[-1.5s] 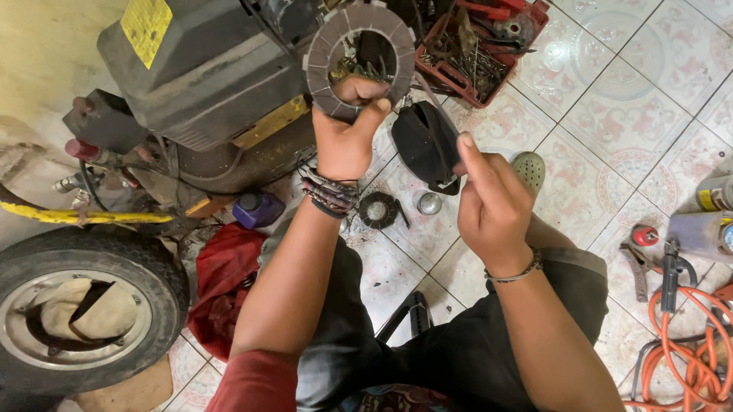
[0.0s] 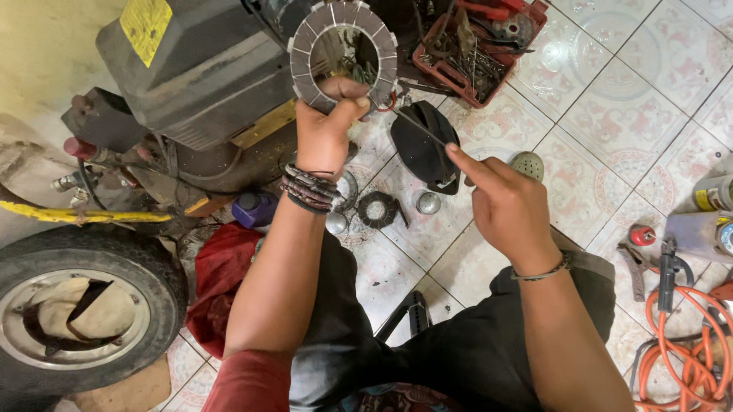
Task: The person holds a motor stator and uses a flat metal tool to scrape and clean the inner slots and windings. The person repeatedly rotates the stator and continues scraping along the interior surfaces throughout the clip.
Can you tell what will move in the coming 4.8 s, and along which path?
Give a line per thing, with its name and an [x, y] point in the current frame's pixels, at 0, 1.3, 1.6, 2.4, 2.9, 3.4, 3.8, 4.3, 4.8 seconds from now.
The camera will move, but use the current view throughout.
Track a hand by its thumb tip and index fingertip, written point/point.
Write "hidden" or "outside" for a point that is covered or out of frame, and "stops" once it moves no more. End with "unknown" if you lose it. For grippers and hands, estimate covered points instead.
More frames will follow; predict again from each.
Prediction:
grey segmented ring (stator / clutch plate): [344, 58] [361, 75] [371, 82] [360, 82] [339, 60] [356, 61] [360, 61] [379, 72] [362, 64]
flat metal hacksaw blade: [451, 149] [438, 136] [438, 134] [436, 137] [453, 138] [453, 144] [455, 146] [452, 142] [448, 138]
left hand: [365, 101]/[366, 88] [398, 101]/[395, 94] [404, 107]/[398, 102] [396, 107]/[390, 102] [374, 93]/[369, 85] [379, 103]/[380, 90] [382, 104]/[384, 92] [399, 114]/[403, 104] [397, 97]/[397, 87]
right hand: [488, 181]/[450, 152] [462, 174]/[437, 134] [458, 173]/[434, 134] [455, 179]/[432, 138] [478, 175]/[450, 138] [485, 177]/[451, 147] [487, 179]/[454, 149] [488, 174]/[453, 143] [469, 174]/[448, 136]

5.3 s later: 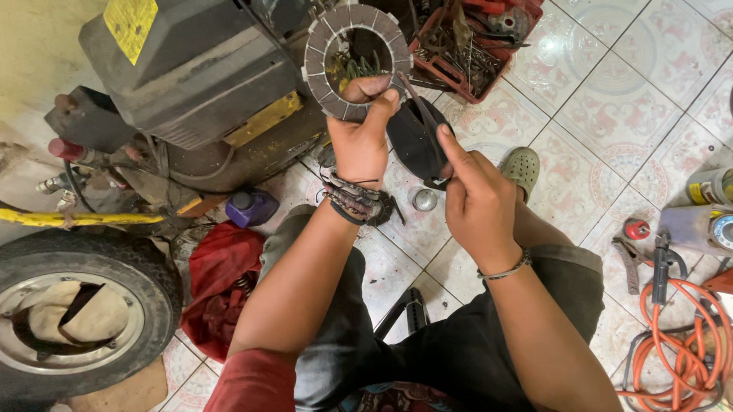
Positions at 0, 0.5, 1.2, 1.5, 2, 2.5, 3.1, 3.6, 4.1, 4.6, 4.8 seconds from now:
grey segmented ring (stator / clutch plate): [357, 62] [383, 82] [319, 43] [376, 67] [380, 112] [390, 122] [400, 99] [398, 74] [395, 69] [399, 74] [351, 57]
flat metal hacksaw blade: [442, 134] [438, 124] [442, 133] [464, 117] [451, 145] [450, 152] [469, 126] [463, 110] [452, 105] [451, 103] [441, 115]
left hand: [392, 91]/[388, 84] [412, 109]/[405, 102] [348, 72]/[346, 75] [395, 101]/[394, 89] [396, 135]/[396, 127] [404, 145]/[404, 136] [420, 125]/[419, 117] [425, 104]/[422, 92] [419, 94]/[417, 84] [428, 98]/[426, 93] [384, 80]/[378, 76]
right hand: [466, 171]/[441, 131] [460, 159]/[436, 118] [465, 171]/[441, 129] [471, 146]/[463, 104] [454, 162]/[450, 126] [454, 172]/[448, 137] [471, 147]/[475, 107] [473, 138]/[469, 96] [463, 144]/[451, 101] [464, 143]/[449, 96] [461, 152]/[437, 113]

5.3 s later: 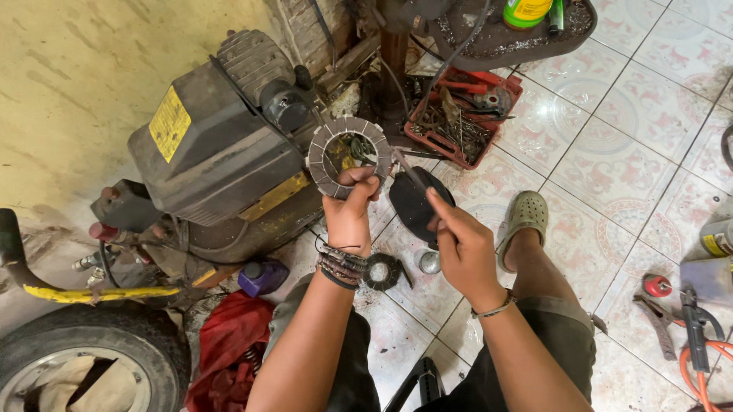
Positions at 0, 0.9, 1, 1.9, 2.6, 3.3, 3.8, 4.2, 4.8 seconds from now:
grey segmented ring (stator / clutch plate): [349, 158] [357, 157] [360, 158] [385, 165] [436, 181] [424, 183] [417, 185] [412, 188] [409, 188]
flat metal hacksaw blade: [432, 197] [425, 202] [426, 202] [452, 195] [481, 195] [474, 193] [471, 197] [463, 203] [460, 202]
left hand: [374, 179]/[371, 171] [374, 186]/[373, 176] [378, 190]/[377, 178] [405, 196]/[404, 181] [449, 206]/[446, 186] [432, 206]/[437, 197] [410, 205]/[420, 204] [406, 204]/[419, 203] [412, 204]/[423, 203]
right hand: [447, 223]/[429, 191] [453, 224]/[423, 202] [453, 224]/[423, 200] [448, 214]/[456, 174] [471, 209]/[501, 170] [464, 207]/[491, 165] [459, 209]/[486, 163] [450, 211]/[477, 163] [448, 211]/[474, 160]

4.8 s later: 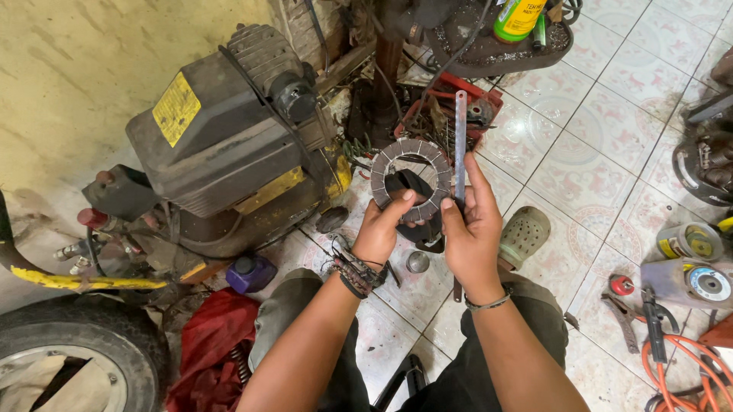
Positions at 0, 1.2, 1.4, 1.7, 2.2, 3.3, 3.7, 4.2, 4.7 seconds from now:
grey segmented ring (stator / clutch plate): [410, 180] [409, 178] [391, 170] [392, 167] [391, 160] [378, 158] [382, 161] [374, 158] [387, 162]
flat metal hacksaw blade: [459, 192] [466, 192] [461, 199] [450, 207] [436, 194] [430, 192] stops
left hand: [412, 195]/[422, 196] [428, 209]/[429, 198] [413, 197]/[412, 185] [413, 192]/[409, 179] [413, 184]/[408, 173] [400, 182]/[395, 170] [405, 183]/[400, 172] [398, 179]/[393, 168] [410, 186]/[406, 177]
right hand: [447, 201]/[473, 153] [454, 201]/[481, 158] [454, 209]/[467, 174] [447, 216]/[450, 188] [447, 214]/[437, 186] [443, 215]/[429, 186] stops

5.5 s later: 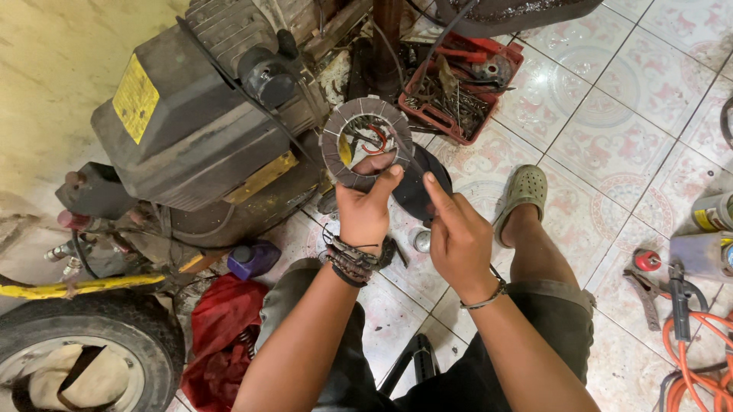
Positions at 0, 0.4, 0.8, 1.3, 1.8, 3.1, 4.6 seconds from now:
grey segmented ring (stator / clutch plate): [366, 142] [368, 143] [367, 143] [374, 146] [380, 149] [382, 150] [380, 156]
left hand: [395, 165]/[390, 155] [397, 167]/[391, 156] [396, 165]/[391, 154] [401, 170]/[398, 161] [409, 172]/[405, 163] [412, 176]/[410, 165] [412, 181]/[408, 171]
right hand: [443, 208]/[427, 178] [444, 207]/[428, 174] [444, 206]/[426, 175] [446, 207]/[428, 176] [450, 208]/[430, 176] [450, 208]/[429, 175] [452, 221]/[428, 185]

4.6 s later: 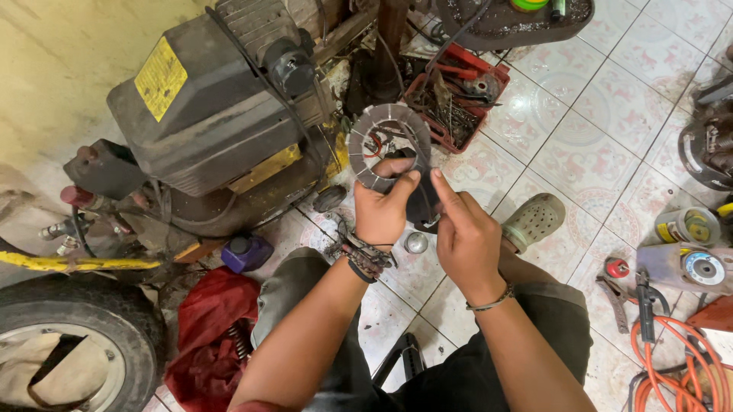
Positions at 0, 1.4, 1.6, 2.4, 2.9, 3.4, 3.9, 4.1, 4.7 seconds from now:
grey segmented ring (stator / clutch plate): [389, 148] [389, 151] [370, 141] [395, 151] [395, 155] [380, 147] [377, 147] [381, 148] [386, 153]
left hand: [417, 172]/[414, 162] [415, 173]/[413, 166] [398, 162]/[394, 153] [417, 172]/[417, 165] [420, 177]/[418, 175] [404, 168]/[404, 168] [408, 172]/[409, 171] [408, 170]/[409, 169] [411, 174]/[411, 175]

